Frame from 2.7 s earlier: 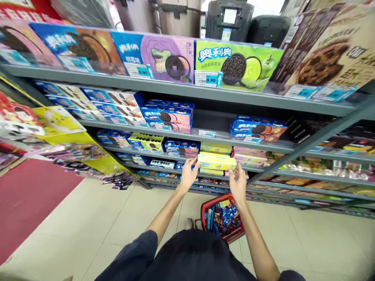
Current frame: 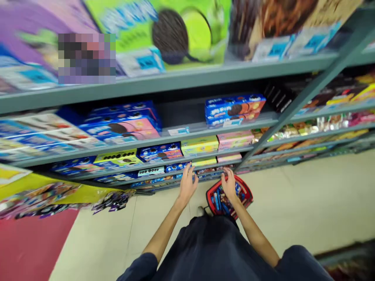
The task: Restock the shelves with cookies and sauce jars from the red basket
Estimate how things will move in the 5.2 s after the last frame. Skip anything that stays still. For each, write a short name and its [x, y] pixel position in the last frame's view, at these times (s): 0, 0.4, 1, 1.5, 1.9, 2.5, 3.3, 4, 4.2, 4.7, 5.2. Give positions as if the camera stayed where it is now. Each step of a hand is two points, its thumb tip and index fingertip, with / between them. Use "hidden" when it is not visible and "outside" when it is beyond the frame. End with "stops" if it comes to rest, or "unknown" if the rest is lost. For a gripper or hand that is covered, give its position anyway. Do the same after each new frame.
yellow-green Oreo box: hidden [229, 179] [228, 184] [222, 192] [214, 180] [206, 169] [203, 160] stops
left hand: [195, 175]/[195, 165] [200, 233]/[199, 231] [204, 219]/[202, 222] [219, 211]/[214, 201] [204, 188]/[199, 182] [193, 172]/[192, 167] [195, 166]/[191, 161] [201, 196]/[199, 194] [209, 230]/[208, 229] [200, 233]/[199, 236] [214, 212]/[212, 211]
right hand: [223, 172]/[222, 168] [232, 200]/[234, 200] [227, 189]/[224, 190] [219, 205]/[220, 207] [231, 181]/[231, 178] [217, 171]/[220, 164] [212, 163]/[216, 155] [225, 188]/[225, 186] [221, 199]/[222, 201] unknown

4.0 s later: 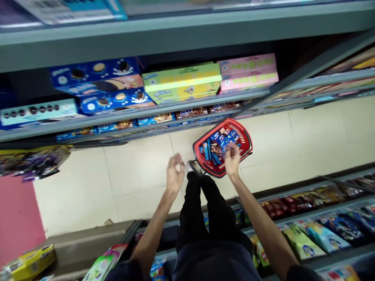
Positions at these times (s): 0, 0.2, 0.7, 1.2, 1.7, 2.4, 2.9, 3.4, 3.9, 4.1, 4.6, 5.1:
blue and white Oreo box: hidden hidden hidden [214, 171] [217, 266] hidden hidden hidden hidden hidden hidden hidden
left hand: [184, 162]/[182, 156] [198, 198]/[197, 195] [186, 195]/[185, 196] [208, 189]/[204, 182] outside/[189, 229] unknown
right hand: [228, 147]/[228, 143] [217, 157]/[218, 159] unknown

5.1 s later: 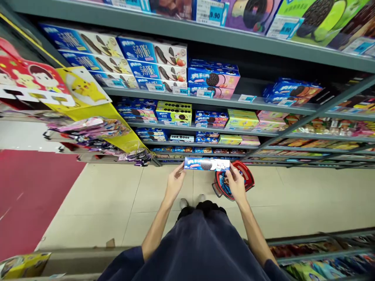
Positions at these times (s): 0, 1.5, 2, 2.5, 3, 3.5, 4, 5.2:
blue and white Oreo box: [207, 164] [181, 129] [181, 131] [180, 132] stops
left hand: [186, 169]/[186, 161] [176, 133]/[171, 126] unknown

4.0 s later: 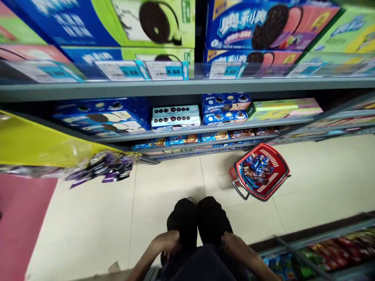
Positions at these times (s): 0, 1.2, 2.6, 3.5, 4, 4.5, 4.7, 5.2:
blue and peach Oreo box: hidden hidden [263, 168] [231, 169] [224, 161] [233, 148] [234, 128] [230, 119]
right hand: [225, 244]/[222, 246] [191, 129]/[191, 128] [256, 172]/[261, 174] [235, 180]/[234, 173] [241, 171]/[243, 162] [251, 155]/[258, 142] [253, 134]/[262, 119] [249, 124]/[252, 111]

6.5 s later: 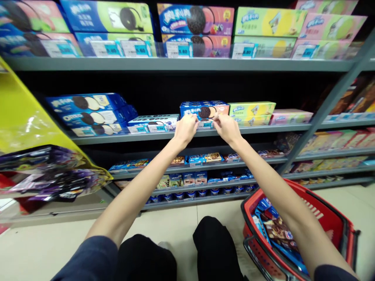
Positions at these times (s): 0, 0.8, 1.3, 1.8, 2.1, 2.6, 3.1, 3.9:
bright blue Oreo box: hidden [270, 202] [255, 204] [218, 191] [217, 188] [214, 186] [188, 190] [146, 92]
left hand: [196, 120]/[196, 121] [195, 218]/[195, 216] [222, 211]/[224, 204] [207, 187]/[206, 189] [197, 181]/[200, 184] [190, 180]/[193, 181] [157, 190]/[161, 182] [67, 105]/[74, 96]
right hand: [215, 120]/[214, 121] [268, 199]/[270, 199] [229, 215]/[233, 209] [252, 203]/[251, 194] [241, 196]/[244, 189] [238, 204]/[241, 194] [209, 201]/[215, 190] [158, 101]/[176, 92]

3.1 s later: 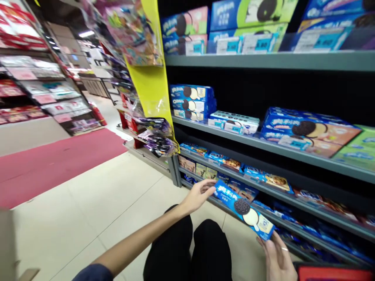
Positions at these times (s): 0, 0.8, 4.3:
bright blue Oreo box: [243, 208] [251, 97] [186, 92]
left hand: [216, 189]/[218, 182] [191, 97]/[196, 91] unknown
right hand: [260, 236]/[268, 226] [264, 110]/[284, 103] [185, 122]/[188, 122]

